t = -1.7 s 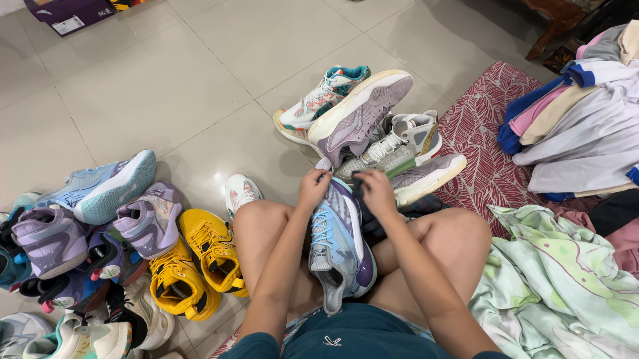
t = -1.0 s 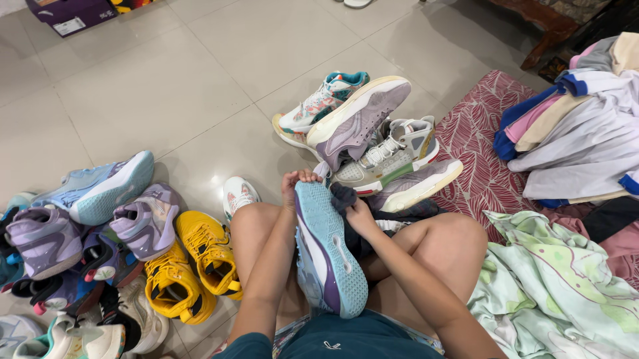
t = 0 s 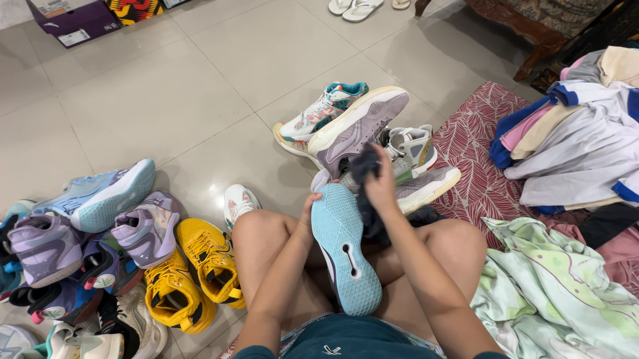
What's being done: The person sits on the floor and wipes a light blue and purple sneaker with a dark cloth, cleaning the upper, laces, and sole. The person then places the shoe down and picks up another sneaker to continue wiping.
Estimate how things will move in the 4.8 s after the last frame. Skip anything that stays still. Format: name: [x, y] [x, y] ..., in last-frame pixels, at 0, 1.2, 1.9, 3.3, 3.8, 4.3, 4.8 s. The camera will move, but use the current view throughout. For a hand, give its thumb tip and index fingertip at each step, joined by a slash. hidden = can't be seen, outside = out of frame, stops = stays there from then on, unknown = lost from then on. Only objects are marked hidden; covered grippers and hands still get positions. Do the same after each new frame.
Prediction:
dark wiping cloth: [367, 187] [357, 209] [368, 257] [342, 204] [366, 248] [355, 226] [373, 244]
left hand: [320, 196]/[338, 182] [315, 185]/[325, 183] [323, 191]/[330, 182] stops
right hand: [365, 168]/[370, 147] [328, 199]/[311, 195] [374, 270]/[352, 268] [318, 214]/[319, 183] [349, 268]/[339, 254] [363, 230]/[344, 212] [361, 258]/[342, 249]

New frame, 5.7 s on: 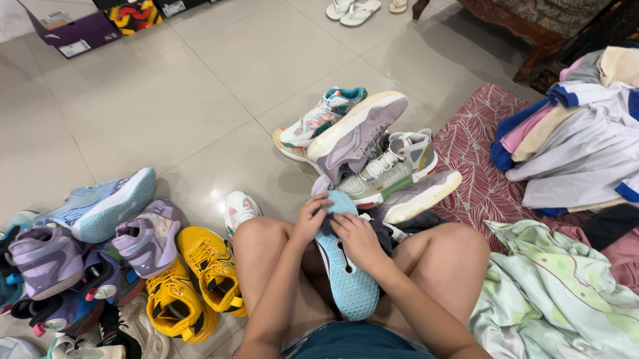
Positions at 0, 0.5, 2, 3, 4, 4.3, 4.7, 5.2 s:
dark wiping cloth: [365, 229] [380, 263] [362, 217] [359, 229] [359, 226] [369, 232] [382, 265] [370, 221]
left hand: [323, 211]/[331, 205] [329, 213]/[336, 205] [305, 200]/[321, 191] [315, 197]/[328, 196] [326, 207]/[314, 191] [329, 208]/[325, 200] [332, 208]/[329, 198] [329, 207]/[328, 196]
right hand: [345, 239]/[334, 223] [376, 300]/[358, 290] [334, 214]/[318, 197] [332, 238]/[312, 230] [355, 236]/[339, 226] [346, 245]/[331, 232] [381, 313]/[361, 305] [351, 223]/[332, 213]

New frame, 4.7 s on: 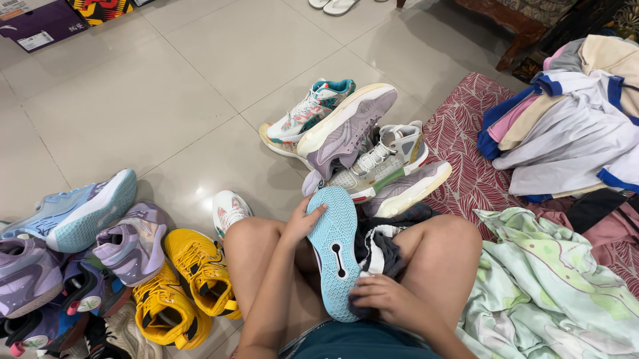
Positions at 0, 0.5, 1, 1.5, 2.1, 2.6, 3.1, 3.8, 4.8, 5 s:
dark wiping cloth: [377, 261] [364, 217] [375, 261] [363, 241] [375, 264] [365, 216] [370, 244] [362, 217] [361, 215] [372, 233]
left hand: [325, 205]/[321, 195] [321, 203]/[320, 192] [326, 205]/[322, 194] [324, 202]/[321, 193] [326, 204]/[323, 195] [308, 196]/[314, 195] [321, 203]/[322, 196] stops
right hand: [378, 309]/[358, 302] [345, 220]/[326, 210] [376, 304]/[356, 306] [337, 250]/[321, 242] [373, 313]/[353, 319] [331, 212]/[324, 194] [366, 264]/[351, 244] [345, 216]/[335, 204] [346, 215]/[338, 204] [360, 237]/[349, 227]

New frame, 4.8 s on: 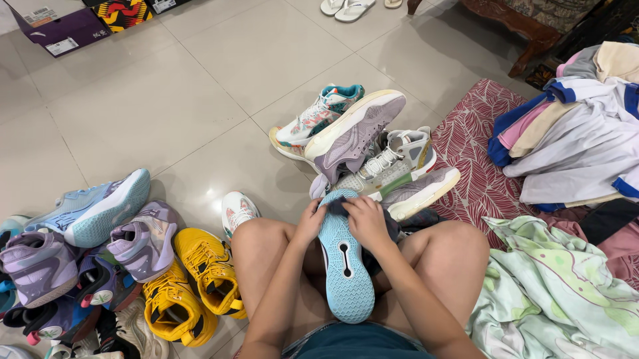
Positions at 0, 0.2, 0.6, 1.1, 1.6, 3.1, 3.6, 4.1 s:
dark wiping cloth: [367, 217] [377, 235] [375, 257] [371, 250] [381, 241] [364, 248] [372, 248] [357, 208]
left hand: [325, 205]/[328, 200] [328, 205]/[329, 201] [331, 206]/[330, 200] [330, 209]/[338, 205] [329, 208]/[336, 202] [324, 201]/[320, 189] stops
right hand: [352, 217]/[345, 206] [365, 239]/[354, 229] [385, 265]/[366, 259] [349, 270]/[334, 257] [391, 234]/[383, 212] [353, 255]/[339, 243] [387, 248]/[374, 242] [342, 214]/[351, 198]

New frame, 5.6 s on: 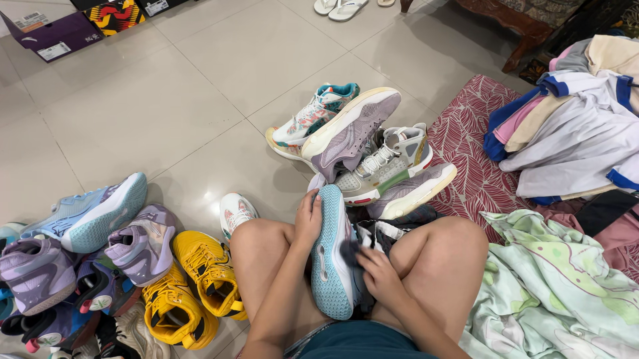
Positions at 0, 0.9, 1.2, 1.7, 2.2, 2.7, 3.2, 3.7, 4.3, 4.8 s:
dark wiping cloth: [363, 249] [362, 245] [363, 264] [354, 227] [364, 254] [350, 221] [363, 259] [350, 203] [368, 256] [353, 222]
right hand: [367, 272]/[358, 256] [359, 265]/[346, 249] [375, 267]/[360, 260] [351, 243]/[342, 221] [374, 264]/[357, 258] [346, 232]/[333, 222] [369, 279]/[355, 282] [345, 210]/[338, 189] [377, 267]/[361, 256] [342, 229]/[328, 220]

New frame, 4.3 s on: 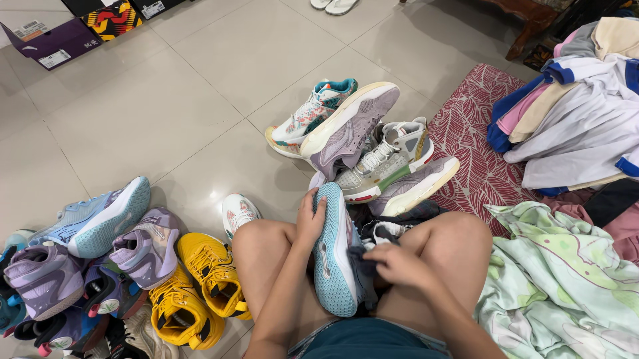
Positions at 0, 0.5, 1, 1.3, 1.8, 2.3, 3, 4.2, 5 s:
dark wiping cloth: [369, 253] [353, 220] [366, 257] [345, 216] [351, 207] [373, 256] [366, 244] [375, 274] [359, 216]
left hand: [323, 197]/[316, 188] [321, 197]/[314, 187] [322, 198]/[316, 188] [322, 200]/[316, 188] [321, 199]/[315, 189] [322, 198]/[317, 188] [324, 200]/[316, 188] [342, 227]/[324, 190] [329, 238]/[334, 192]
right hand: [379, 264]/[363, 253] [342, 228]/[327, 219] [359, 292]/[342, 296] [353, 210]/[338, 201] [341, 208]/[344, 188] [383, 262]/[361, 255] [358, 259]/[350, 236] [381, 309]/[354, 303] [358, 235]/[344, 216]

